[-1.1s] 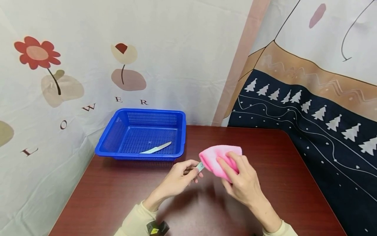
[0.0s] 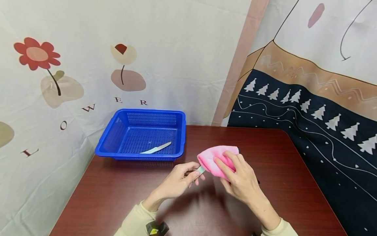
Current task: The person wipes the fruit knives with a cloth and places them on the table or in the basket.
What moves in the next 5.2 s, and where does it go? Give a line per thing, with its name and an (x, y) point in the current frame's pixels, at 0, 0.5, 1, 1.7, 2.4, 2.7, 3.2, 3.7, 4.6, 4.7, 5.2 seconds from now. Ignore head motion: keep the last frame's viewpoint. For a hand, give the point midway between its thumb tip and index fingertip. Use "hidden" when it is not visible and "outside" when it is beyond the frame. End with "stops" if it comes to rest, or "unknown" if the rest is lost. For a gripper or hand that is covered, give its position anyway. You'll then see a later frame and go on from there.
pink cloth: (216, 159) (224, 153) (240, 146) (223, 154) (205, 167) (209, 163) (218, 155) (233, 146) (208, 165) (207, 166) (210, 162)
mint-handled fruit knife: (201, 170) (203, 169) (203, 168) (201, 164) (214, 149) (216, 147) (203, 168) (203, 168) (213, 148) (213, 148) (195, 177)
right hand: (213, 166) (220, 160) (234, 153) (220, 162) (202, 175) (204, 171) (215, 161) (228, 153) (205, 172) (204, 173) (207, 169)

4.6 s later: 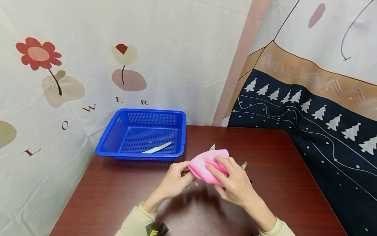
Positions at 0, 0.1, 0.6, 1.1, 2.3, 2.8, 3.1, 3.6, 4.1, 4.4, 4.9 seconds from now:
pink cloth: (208, 165) (207, 165) (210, 162) (215, 156) (230, 147) (206, 165) (203, 167) (211, 160) (218, 154) (221, 152) (228, 149)
mint-handled fruit knife: (213, 148) (213, 148) (195, 177) (200, 169) (197, 167) (212, 149) (212, 149) (197, 172) stops
right hand: (205, 172) (204, 173) (207, 169) (212, 163) (224, 154) (203, 173) (200, 175) (208, 166) (214, 160) (216, 158) (223, 155)

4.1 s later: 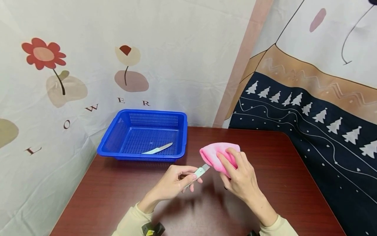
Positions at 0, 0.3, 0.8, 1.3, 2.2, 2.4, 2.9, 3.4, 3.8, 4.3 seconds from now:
pink cloth: (219, 155) (222, 153) (230, 150) (236, 154) (241, 156) (241, 157) (241, 158) (241, 158) (245, 159) (255, 161)
mint-handled fruit knife: (200, 172) (200, 171) (201, 171) (192, 154) (159, 129) (155, 128) (146, 132) stops
left hand: (195, 176) (195, 177) (194, 177) (180, 160) (147, 133) (144, 130) (141, 126) (145, 124) (158, 127) (187, 140)
right hand: (215, 161) (217, 159) (224, 157) (231, 159) (235, 162) (236, 163) (236, 164) (236, 164) (241, 165) (251, 167)

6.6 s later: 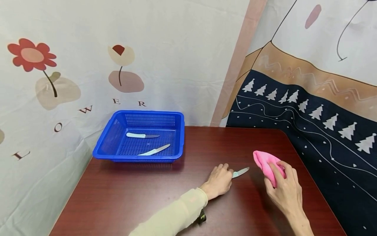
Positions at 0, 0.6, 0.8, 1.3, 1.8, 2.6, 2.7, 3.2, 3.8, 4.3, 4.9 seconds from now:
pink cloth: (268, 164) (261, 163) (256, 163) (236, 160) (213, 165) (216, 161) (218, 159) (229, 151) (238, 148) (218, 159) (208, 166)
mint-handled fruit knife: (234, 174) (221, 168) (216, 164) (203, 166) (193, 165) (196, 165) (197, 164) (200, 164) (197, 163) (198, 164) (195, 166)
left hand: (225, 180) (211, 171) (205, 168) (195, 168) (190, 166) (191, 166) (191, 166) (191, 168) (188, 167) stops
right hand: (265, 171) (259, 171) (254, 169) (233, 165) (210, 172) (211, 166) (213, 165) (224, 158) (235, 155) (215, 164) (202, 172)

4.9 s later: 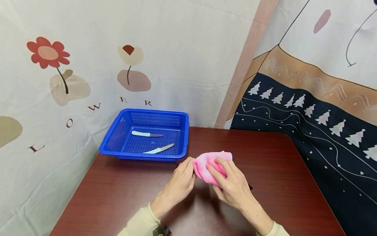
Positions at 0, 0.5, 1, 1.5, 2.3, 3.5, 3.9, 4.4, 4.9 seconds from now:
pink cloth: (211, 166) (216, 160) (224, 154) (236, 150) (224, 156) (215, 161) (221, 155) (233, 149) (240, 148)
right hand: (205, 172) (211, 165) (219, 160) (229, 156) (220, 162) (210, 166) (216, 161) (228, 155) (233, 155)

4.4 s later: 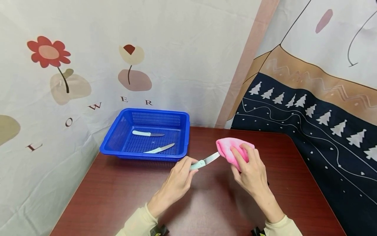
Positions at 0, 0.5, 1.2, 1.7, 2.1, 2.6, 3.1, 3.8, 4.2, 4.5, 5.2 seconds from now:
pink cloth: (234, 149) (241, 148) (215, 163) (213, 164) (218, 160) (226, 154) (238, 148) (226, 156) (210, 166) (209, 166) (216, 161)
mint-handled fruit knife: (201, 163) (199, 162) (193, 165) (193, 167) (197, 165) (201, 164) (200, 163) (200, 162) (217, 150) (217, 151) (194, 166)
right hand: (229, 155) (234, 155) (212, 169) (209, 170) (214, 165) (221, 159) (233, 154) (223, 161) (208, 171) (205, 172) (211, 165)

